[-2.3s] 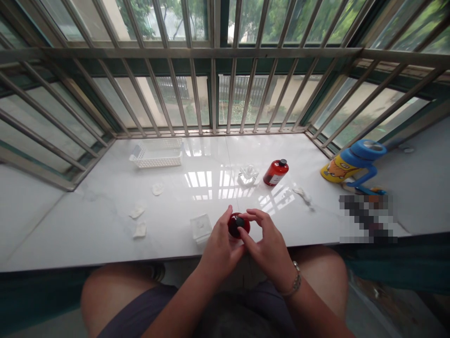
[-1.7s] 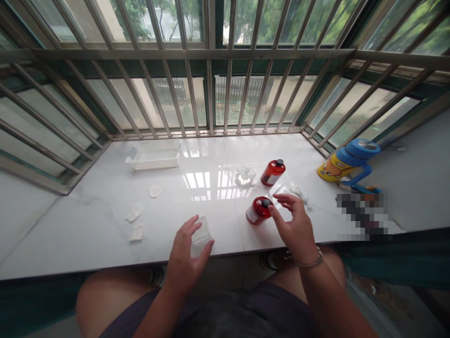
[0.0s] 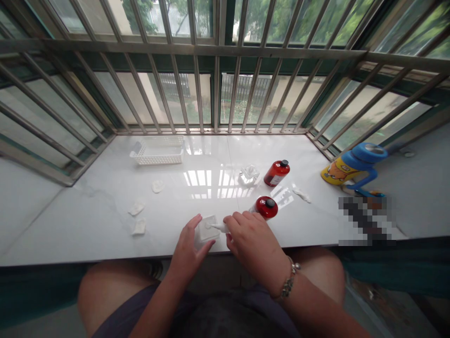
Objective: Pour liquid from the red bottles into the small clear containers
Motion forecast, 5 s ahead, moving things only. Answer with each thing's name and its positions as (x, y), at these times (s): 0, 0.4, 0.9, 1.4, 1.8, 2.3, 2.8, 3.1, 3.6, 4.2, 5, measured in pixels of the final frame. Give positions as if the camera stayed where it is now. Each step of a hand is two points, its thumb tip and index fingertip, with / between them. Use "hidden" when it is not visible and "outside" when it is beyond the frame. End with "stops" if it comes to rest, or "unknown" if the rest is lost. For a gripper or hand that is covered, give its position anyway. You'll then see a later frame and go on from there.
white plastic pump insert: (220, 227) (209, 225) stops
right hand: (230, 233)/(228, 232) (209, 231)/(210, 223) (214, 239)/(219, 216) (212, 242)/(221, 216) (212, 242)/(221, 216) (209, 245)/(217, 216) (210, 230)/(212, 213) (210, 233)/(219, 214) (206, 230)/(213, 217) (207, 240)/(220, 213) (208, 230)/(218, 220)

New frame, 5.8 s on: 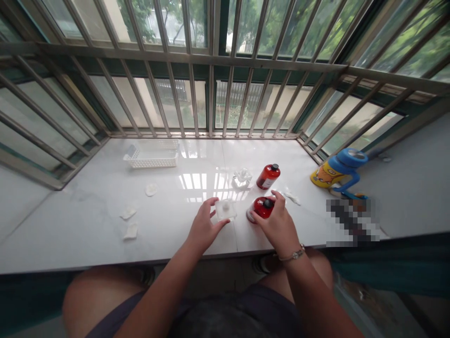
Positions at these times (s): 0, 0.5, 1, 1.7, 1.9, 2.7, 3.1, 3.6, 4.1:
red bottle: (261, 209) (285, 194) (278, 191) (278, 191) (278, 191) (278, 191) (278, 191) (278, 191) (271, 190)
red bottle: (268, 177) (268, 177) (268, 177) (267, 166) (257, 159) (217, 204) stops
small clear square container: (225, 210) (245, 194) (244, 197) (244, 197) (244, 197) (244, 194) (244, 193) (239, 179) (239, 179)
small clear square container: (242, 179) (242, 179) (242, 179) (235, 174) (217, 177) (178, 218) stops
black bottle cap: (275, 167) (275, 167) (275, 167) (273, 157) (267, 152) (219, 195) stops
left hand: (228, 220)/(218, 201) (248, 202)/(241, 187) (236, 176)/(231, 171) (238, 181)/(232, 166) (222, 184)/(214, 169) (184, 222)/(174, 209) (176, 230)/(165, 216) (167, 244)/(167, 248) (146, 278)/(145, 290)
right hand: (254, 210)/(273, 189) (276, 193)/(299, 177) (276, 180)/(290, 169) (274, 159)/(272, 158) (266, 156)/(264, 148) (233, 190)/(230, 183) (247, 185)/(245, 183) (248, 171)/(248, 166) (279, 179)/(279, 174)

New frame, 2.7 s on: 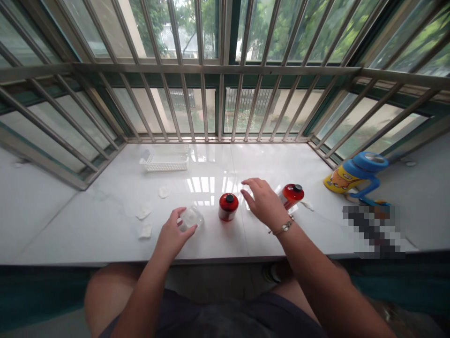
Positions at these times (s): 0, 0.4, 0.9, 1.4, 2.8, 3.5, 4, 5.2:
red bottle: (290, 196) (290, 196) (290, 196) (283, 194) (279, 181) stops
red bottle: (228, 207) (228, 207) (228, 207) (228, 207) (237, 218) stops
small clear square container: (255, 198) (255, 196) (251, 183) stops
black bottle cap: (229, 198) (229, 198) (229, 198) (229, 198) (238, 213) (238, 210) stops
left hand: (195, 224)/(186, 210) (189, 231)/(178, 217) (180, 244)/(181, 249) (159, 277)/(158, 289) (245, 221)/(242, 212) (246, 221)/(235, 205) (246, 221)/(236, 204) (246, 220)/(239, 205)
right hand: (244, 193)/(241, 186) (257, 189)/(255, 187) (258, 175)/(258, 169) (291, 183)/(291, 178) (236, 216)/(239, 209) (236, 214)/(240, 206) (236, 213)/(240, 205) (242, 214)/(244, 213)

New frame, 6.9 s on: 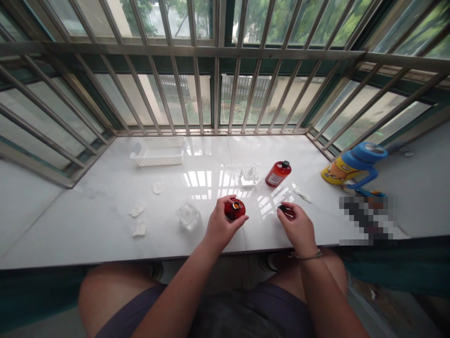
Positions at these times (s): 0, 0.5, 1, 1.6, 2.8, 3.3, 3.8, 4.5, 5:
small clear square container: (188, 216) (188, 216) (188, 216) (188, 216) (221, 258) (219, 251) (219, 250) (220, 250) (221, 253)
left hand: (245, 218)/(232, 205) (245, 217)/(233, 204) (245, 226)/(228, 199) (200, 225)/(176, 205) (222, 266)/(220, 246) (223, 263)/(215, 245) (222, 262)/(213, 242) (223, 261)/(215, 244) (223, 262)/(218, 240)
right hand: (278, 209)/(281, 204) (282, 213)/(283, 207) (289, 212)/(291, 213) (274, 219)/(272, 216) (220, 256)/(223, 244) (239, 239)/(240, 227) (235, 253)/(229, 237) (233, 256)/(228, 236) (225, 254)/(228, 235)

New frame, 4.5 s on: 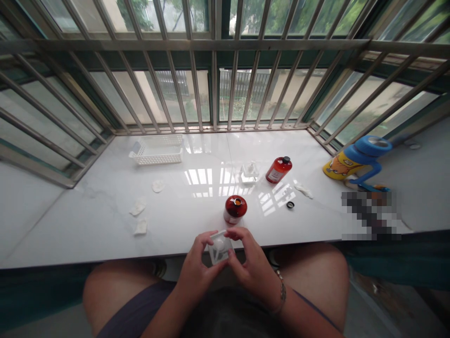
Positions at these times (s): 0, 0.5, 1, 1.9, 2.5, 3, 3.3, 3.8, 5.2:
small clear square container: (220, 247) (222, 250) (221, 247) (221, 247) (220, 246) (207, 240) (207, 240) (208, 239) (246, 242)
white plastic pump insert: (221, 244) (225, 245) (236, 245) (235, 248) (259, 231) (328, 191) (322, 194) (314, 195) (314, 195)
left hand: (223, 258)/(215, 241) (223, 259)/(218, 237) (227, 259)/(218, 234) (226, 259)/(218, 234) (224, 258)/(215, 233) (212, 248)/(201, 230) (213, 247)/(202, 229) (213, 247)/(202, 229) (252, 268)/(234, 227)
right hand: (233, 253)/(227, 233) (225, 251)/(227, 232) (235, 253)/(244, 231) (234, 256)/(245, 228) (259, 235)/(271, 210) (318, 189)/(334, 183) (311, 190)/(321, 186) (311, 194)/(315, 191) (234, 254)/(254, 224)

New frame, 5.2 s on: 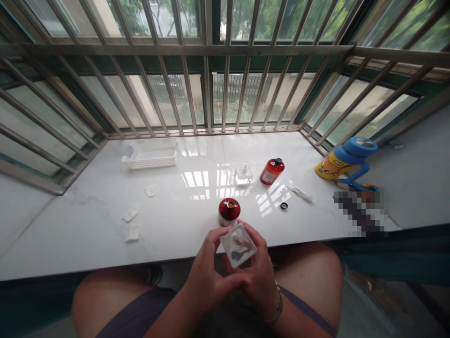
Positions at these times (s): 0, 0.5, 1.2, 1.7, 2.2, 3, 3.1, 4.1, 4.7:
red bottle: (229, 212) (228, 211) (222, 221) (223, 227) (220, 236) stops
small clear square container: (238, 245) (264, 230) (261, 229) (258, 229) (247, 232) (243, 232) (243, 231) (243, 227) (242, 227)
left hand: (244, 271)/(227, 230) (236, 216)/(227, 201) (226, 232)/(229, 209) (235, 241)/(222, 212) (224, 249)/(224, 216) (224, 251)/(223, 222) (224, 252)/(223, 222) (228, 252)/(222, 221) (229, 252)/(222, 221)
right hand: (228, 258)/(247, 226) (250, 239)/(271, 214) (249, 237)/(267, 213) (249, 237)/(264, 213) (247, 240)/(251, 218) (249, 239)/(243, 218) (250, 239)/(242, 218) (255, 235)/(238, 215) (255, 234)/(237, 214)

